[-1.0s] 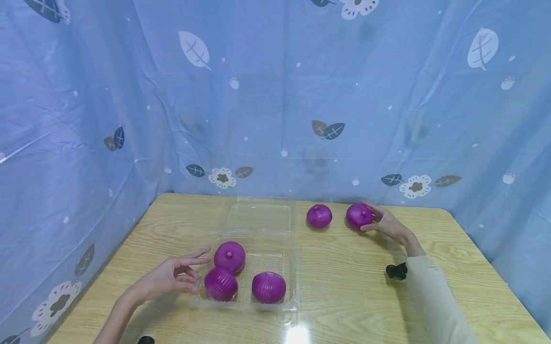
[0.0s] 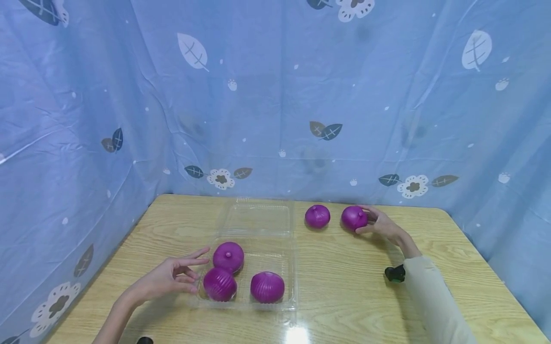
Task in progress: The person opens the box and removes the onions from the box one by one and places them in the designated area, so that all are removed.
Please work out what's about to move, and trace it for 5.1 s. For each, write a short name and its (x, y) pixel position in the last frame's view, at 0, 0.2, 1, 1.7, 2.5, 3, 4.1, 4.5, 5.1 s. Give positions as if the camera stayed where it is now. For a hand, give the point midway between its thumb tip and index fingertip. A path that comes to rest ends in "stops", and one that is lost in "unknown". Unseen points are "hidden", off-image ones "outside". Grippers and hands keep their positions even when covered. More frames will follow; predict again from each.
purple onion: (267, 287) (267, 287) (267, 287) (267, 287) (267, 287) (267, 287) (267, 287) (264, 286) (263, 272)
right hand: (359, 220) (358, 220) (359, 219) (381, 217) (380, 230) (356, 268) (267, 285) (258, 298) (254, 281)

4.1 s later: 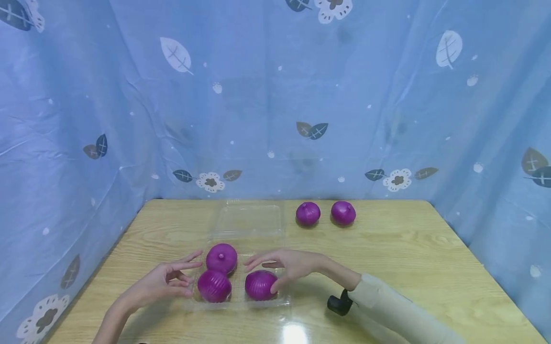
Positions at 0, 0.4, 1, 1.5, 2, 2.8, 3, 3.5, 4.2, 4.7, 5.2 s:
purple onion: (261, 285) (258, 285) (256, 270) (254, 267) (259, 264) (291, 308) (302, 325) (336, 335) (368, 288) (374, 265) (381, 243)
right hand: (260, 283) (252, 296) (248, 279) (245, 269) (250, 270) (289, 308) (300, 329) outside (370, 292) (376, 268) (382, 244)

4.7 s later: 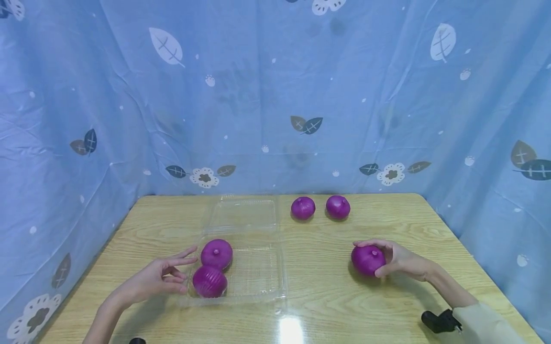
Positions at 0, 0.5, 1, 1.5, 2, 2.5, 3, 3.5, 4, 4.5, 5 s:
purple onion: (368, 259) (375, 236) (380, 219) (373, 212) (369, 208) stops
right hand: (370, 261) (376, 238) (382, 217) (377, 211) (376, 208) (377, 207) (375, 207) (375, 207) (380, 206) (400, 202) (362, 203)

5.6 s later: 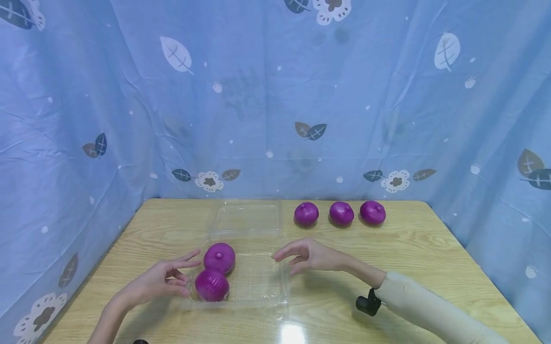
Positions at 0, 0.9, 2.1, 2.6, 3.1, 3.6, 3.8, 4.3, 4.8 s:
purple onion: (220, 258) (220, 258) (219, 259) (220, 259) (220, 259) (235, 256) (231, 258) (237, 265) (250, 259)
right hand: (285, 265) (236, 260) (235, 253) (229, 258) (219, 243) (230, 244) (231, 254) (234, 275) (242, 269)

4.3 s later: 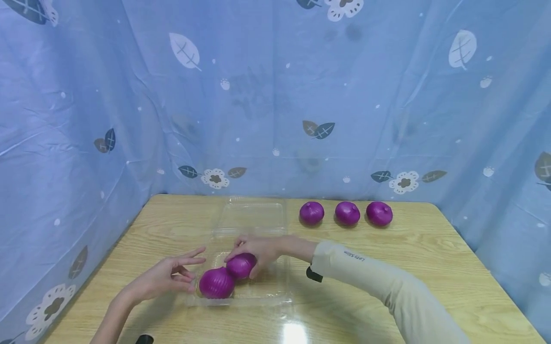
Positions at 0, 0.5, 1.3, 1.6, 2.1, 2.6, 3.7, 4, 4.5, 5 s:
purple onion: (241, 264) (255, 258) (294, 292) (310, 325) (329, 326) (332, 298) (326, 248) stops
right hand: (239, 273) (246, 268) (284, 309) (302, 340) (321, 329) (328, 298) (322, 248) stops

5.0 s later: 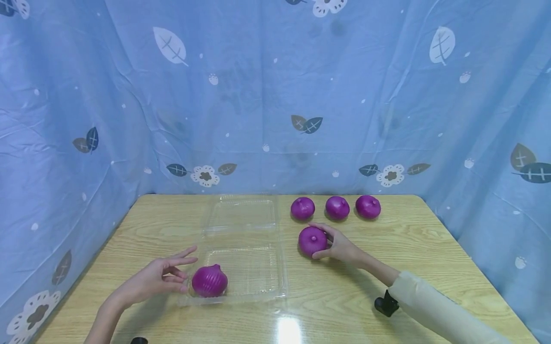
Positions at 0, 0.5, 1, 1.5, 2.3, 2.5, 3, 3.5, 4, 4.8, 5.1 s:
right hand: (313, 241) (314, 241) (317, 242) (323, 241) (351, 243) (351, 250) (350, 296) (316, 292) (271, 269) (224, 282) (222, 283)

